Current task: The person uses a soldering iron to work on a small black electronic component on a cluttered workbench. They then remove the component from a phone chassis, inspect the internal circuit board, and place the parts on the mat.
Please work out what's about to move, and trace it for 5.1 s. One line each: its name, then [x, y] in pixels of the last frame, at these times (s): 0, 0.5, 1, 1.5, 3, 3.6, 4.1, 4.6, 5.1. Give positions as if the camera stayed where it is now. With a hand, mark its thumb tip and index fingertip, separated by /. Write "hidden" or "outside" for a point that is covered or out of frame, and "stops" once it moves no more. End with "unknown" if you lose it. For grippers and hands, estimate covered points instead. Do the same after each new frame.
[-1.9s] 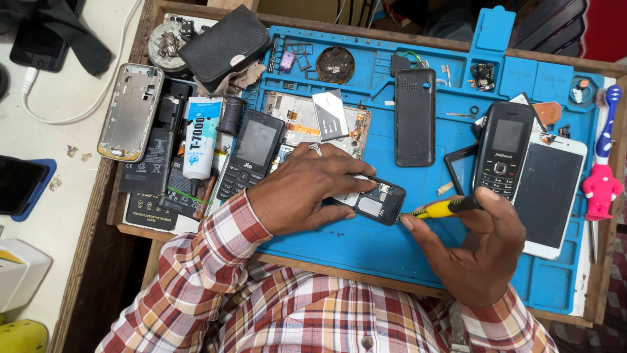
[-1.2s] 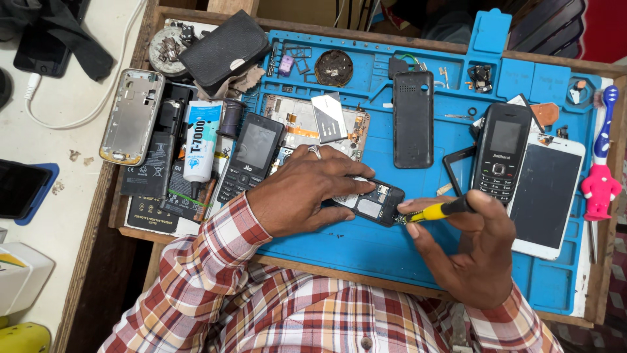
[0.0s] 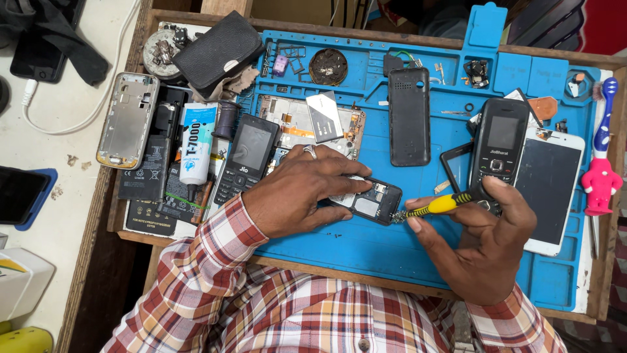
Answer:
yellow and black screwdriver: [441, 204] [438, 210] [446, 204] [440, 205] [436, 215] [435, 215] [431, 217] [425, 201] [416, 193]
left hand: [346, 221]/[366, 190] [347, 219]/[366, 190] [348, 221]/[366, 190] [348, 220]/[366, 191] [347, 220]/[364, 190] [346, 222]/[366, 193] [349, 233]/[369, 202] [345, 233]/[363, 202] [341, 237]/[360, 204]
right hand: [420, 221]/[479, 179] [416, 223]/[472, 189] [423, 218]/[489, 177] [420, 219]/[479, 179] [407, 225]/[472, 193] [412, 222]/[467, 195] [408, 222]/[463, 198] [410, 203]/[460, 177] [400, 198]/[445, 174]

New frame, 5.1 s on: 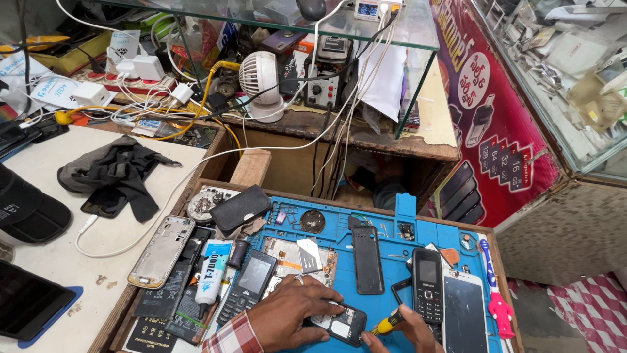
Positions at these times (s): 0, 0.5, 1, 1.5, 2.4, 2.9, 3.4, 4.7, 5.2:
yellow and black screwdriver: [387, 325] [392, 326] [398, 321] [405, 320] [400, 323] [408, 318] [403, 322] [400, 329] [393, 327]
left hand: [325, 342]/[339, 316] [328, 341]/[344, 315] [331, 337]/[346, 310] [336, 338]/[346, 311] [336, 338]/[346, 310] [351, 344]/[355, 300] stops
right hand: [375, 332]/[406, 306] [376, 346]/[410, 312] [385, 336]/[417, 302] [392, 334]/[424, 301] [388, 334]/[420, 305] [395, 330]/[430, 298] [392, 332]/[426, 304] [388, 336]/[426, 316] [378, 338]/[412, 305]

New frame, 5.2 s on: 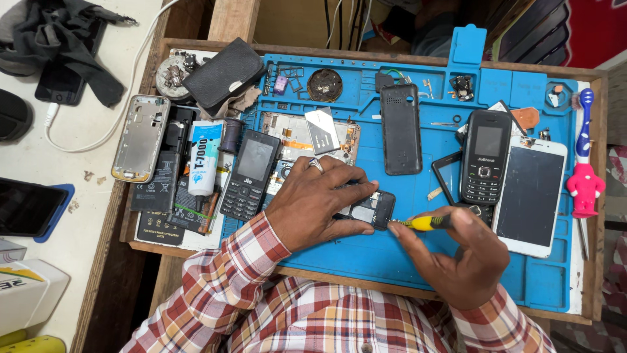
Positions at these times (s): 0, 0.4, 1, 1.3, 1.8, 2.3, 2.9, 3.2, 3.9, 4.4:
yellow and black screwdriver: [425, 224] [420, 222] [441, 202] [435, 205] [428, 203] [425, 213] [403, 233] [398, 213] [382, 198] [419, 218]
left hand: [371, 236]/[372, 188] [370, 236]/[372, 188] [368, 237]/[372, 188] [370, 238]/[371, 188] [373, 226]/[368, 189] [371, 228]/[366, 192] [367, 229]/[360, 193] [360, 231]/[354, 193] [358, 223]/[351, 191] [374, 233]/[368, 194]
right hand: [402, 230]/[459, 202] [405, 230]/[444, 202] [425, 221]/[474, 170] [421, 220]/[468, 181] [412, 216]/[460, 179] [407, 225]/[457, 191] [382, 233]/[426, 219] [385, 218]/[421, 203] [394, 179]/[373, 192] [400, 231]/[448, 199]

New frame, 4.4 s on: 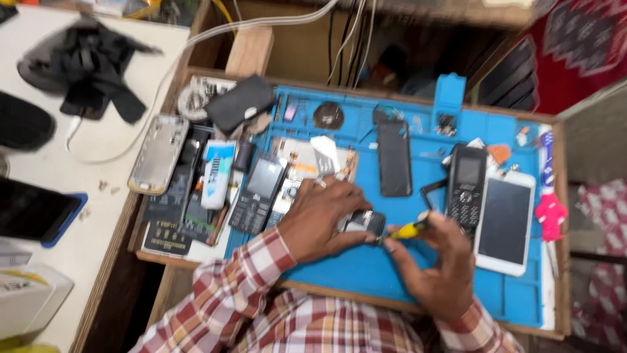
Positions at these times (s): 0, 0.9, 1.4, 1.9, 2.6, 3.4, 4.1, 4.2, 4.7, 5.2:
yellow and black screwdriver: [409, 230] [415, 224] [407, 228] [409, 227] [410, 227] [416, 219] [414, 225] [414, 226] [400, 236] [393, 237]
right hand: [392, 243]/[434, 214] [398, 235]/[443, 205] [392, 239]/[431, 209] [390, 239]/[428, 203] [393, 238]/[439, 206] [399, 234]/[439, 193] [396, 238]/[438, 206] [395, 237]/[437, 206] [387, 242]/[425, 222] [380, 249]/[412, 226]

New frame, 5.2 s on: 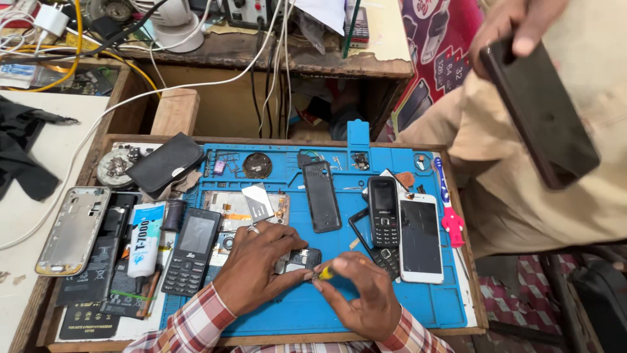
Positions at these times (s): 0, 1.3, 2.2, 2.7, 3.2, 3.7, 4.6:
yellow and black screwdriver: [327, 272] [353, 247] [347, 255] [352, 247] [359, 245] [351, 252] [342, 258]
right hand: [320, 285]/[338, 258] [340, 263]/[369, 223] [336, 266]/[366, 237] [336, 261]/[368, 228] [343, 259]/[376, 224] [339, 265]/[367, 232] [332, 270]/[355, 244]

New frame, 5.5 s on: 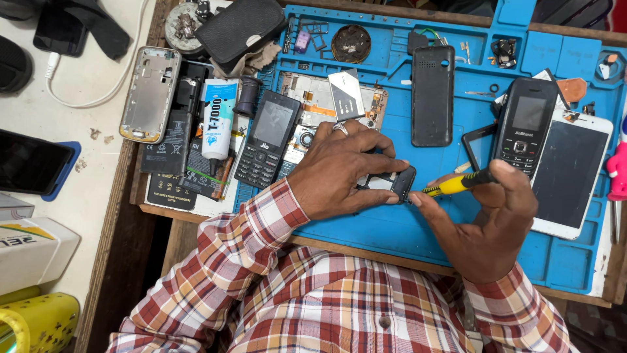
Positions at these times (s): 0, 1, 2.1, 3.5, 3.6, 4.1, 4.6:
right hand: [422, 196]/[492, 162] [424, 196]/[490, 161] [424, 197]/[493, 167] [423, 204]/[475, 159] [417, 202]/[481, 159] stops

